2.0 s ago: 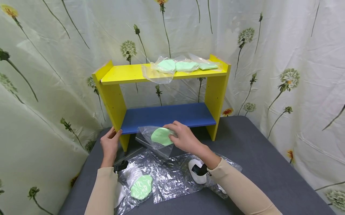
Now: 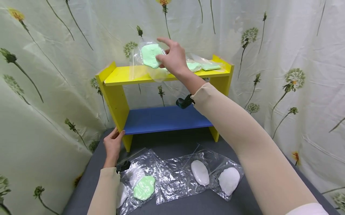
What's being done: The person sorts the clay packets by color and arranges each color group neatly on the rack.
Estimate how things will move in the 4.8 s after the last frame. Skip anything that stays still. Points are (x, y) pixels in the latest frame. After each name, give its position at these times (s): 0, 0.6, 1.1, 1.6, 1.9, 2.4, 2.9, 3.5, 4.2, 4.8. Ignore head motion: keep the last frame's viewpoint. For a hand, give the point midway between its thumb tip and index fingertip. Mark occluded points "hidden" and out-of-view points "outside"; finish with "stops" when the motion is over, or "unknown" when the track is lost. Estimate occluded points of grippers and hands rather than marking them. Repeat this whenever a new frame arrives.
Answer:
green clay packet in clear bag: (151, 56) (147, 69) stops
right hand: (154, 49) (151, 65) (150, 63) (157, 66) (160, 76) (162, 101) (161, 123) (155, 149) (147, 170) (143, 184)

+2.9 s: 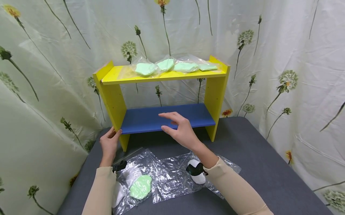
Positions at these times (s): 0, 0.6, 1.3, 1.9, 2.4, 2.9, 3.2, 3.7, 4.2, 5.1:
green clay packet in clear bag: (141, 187) (141, 187) (141, 187) (141, 187) (141, 187) (143, 187) (143, 187) (142, 181) (145, 158) (129, 109)
right hand: (159, 122) (153, 148) (144, 169) (141, 183) (140, 187) (143, 189) (143, 188) (143, 180) (143, 156) (134, 111)

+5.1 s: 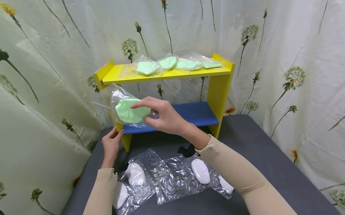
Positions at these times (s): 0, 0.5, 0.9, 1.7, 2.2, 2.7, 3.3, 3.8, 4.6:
green clay packet in clear bag: (132, 111) (117, 75) (115, 54) (120, 67) stops
left hand: (118, 128) (117, 128) (117, 128) (117, 128) (117, 128) (117, 128) (113, 133) (124, 151) (113, 178)
right hand: (136, 113) (120, 78) (118, 62) (122, 68) (121, 67) (138, 70) (179, 86) (218, 94) (222, 115)

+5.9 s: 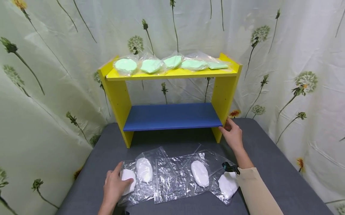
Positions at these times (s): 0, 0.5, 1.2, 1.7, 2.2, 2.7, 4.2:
white clay packet in clear bag: (128, 181) (129, 175) (131, 160) (142, 149) (146, 128) (142, 120) (138, 115)
left hand: (124, 172) (125, 171) (127, 158) (140, 147) (144, 125) (136, 116) (139, 121)

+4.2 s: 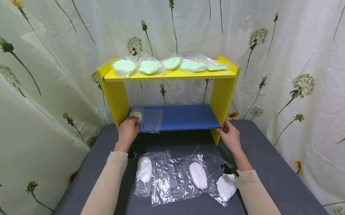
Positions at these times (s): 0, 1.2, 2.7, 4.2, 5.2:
white clay packet in clear bag: (144, 170) (144, 170) (147, 169) (148, 150) (152, 113)
left hand: (137, 122) (137, 147) (145, 168) (146, 153) (150, 114)

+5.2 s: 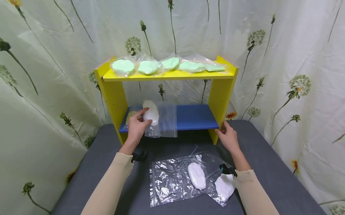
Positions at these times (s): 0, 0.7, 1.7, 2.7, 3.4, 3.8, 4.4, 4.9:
white clay packet in clear bag: (225, 186) (225, 186) (225, 186) (225, 186) (225, 186) (224, 185) (222, 181) (220, 180)
left hand: (148, 114) (149, 114) (148, 113) (115, 118) (113, 121) (117, 123) stops
right hand: (216, 125) (216, 125) (217, 124) (220, 152) (224, 176) (221, 182) (220, 178) (220, 178)

